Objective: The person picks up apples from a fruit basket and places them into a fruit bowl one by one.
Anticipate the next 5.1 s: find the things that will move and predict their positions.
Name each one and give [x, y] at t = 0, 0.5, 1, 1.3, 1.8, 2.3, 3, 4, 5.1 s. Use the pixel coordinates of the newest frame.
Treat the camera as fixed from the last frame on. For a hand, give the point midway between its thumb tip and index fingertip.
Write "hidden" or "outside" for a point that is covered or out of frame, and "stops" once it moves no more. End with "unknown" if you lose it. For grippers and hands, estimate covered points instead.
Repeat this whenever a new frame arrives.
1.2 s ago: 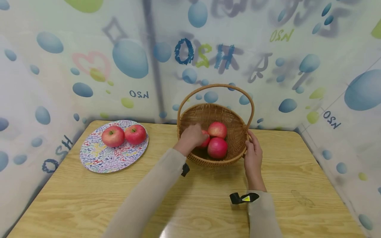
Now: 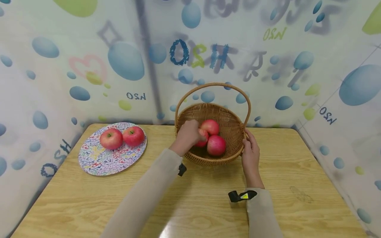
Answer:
red apple: [200, 138] [204, 133] [208, 134] [206, 133] [199, 133] [181, 136] [165, 134] [131, 134] [90, 135]
left hand: [198, 136] [205, 131] [209, 132] [207, 133] [198, 133] [180, 138] [163, 136] [130, 135] [88, 132]

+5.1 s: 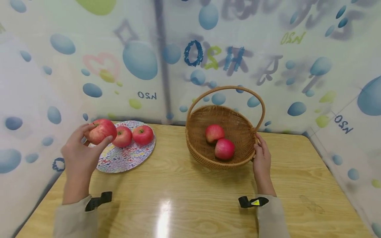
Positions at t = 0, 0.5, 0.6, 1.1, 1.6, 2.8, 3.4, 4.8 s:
red apple: [102, 132] [95, 136] [94, 137] [93, 143] [97, 147] [100, 151] stops
left hand: [100, 129] [91, 132] [90, 133] [89, 139] [93, 143] [95, 146] [93, 144] [91, 143]

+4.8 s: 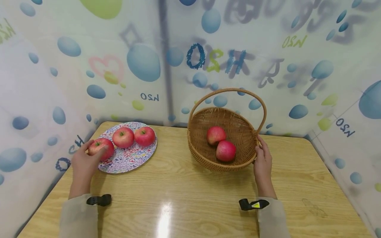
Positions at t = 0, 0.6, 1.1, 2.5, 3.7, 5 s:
left hand: [94, 143] [94, 143] [91, 139] [115, 128] [181, 130] [215, 126]

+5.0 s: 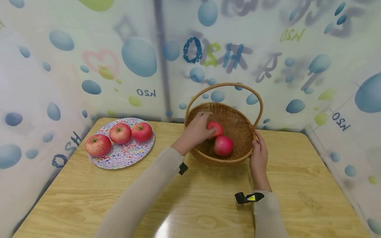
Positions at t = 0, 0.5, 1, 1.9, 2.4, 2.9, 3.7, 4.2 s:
red apple: [214, 130] [215, 129] [215, 130] [211, 129] [211, 125] [216, 121] [213, 127] [186, 132]
left hand: [212, 121] [216, 125] [215, 128] [211, 129] [211, 124] [216, 121] [210, 125] [181, 131]

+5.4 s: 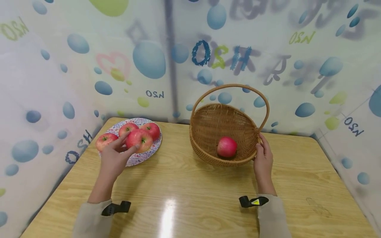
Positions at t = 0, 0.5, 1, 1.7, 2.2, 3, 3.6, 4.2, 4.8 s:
left hand: [130, 137] [131, 142] [130, 143] [127, 143] [127, 142] [130, 136] [189, 124] [217, 126] [223, 130]

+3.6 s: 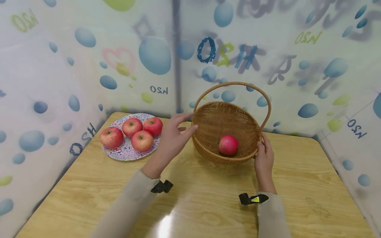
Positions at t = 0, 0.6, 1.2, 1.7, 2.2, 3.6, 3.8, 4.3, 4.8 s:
deep red apple: [228, 145] [228, 145] [228, 145] [229, 145] [228, 145] [232, 130] [231, 127] [225, 126] [209, 131]
left hand: [193, 120] [220, 124] [226, 128] [227, 134] [230, 139] [232, 125] [231, 124] [226, 125] [213, 129]

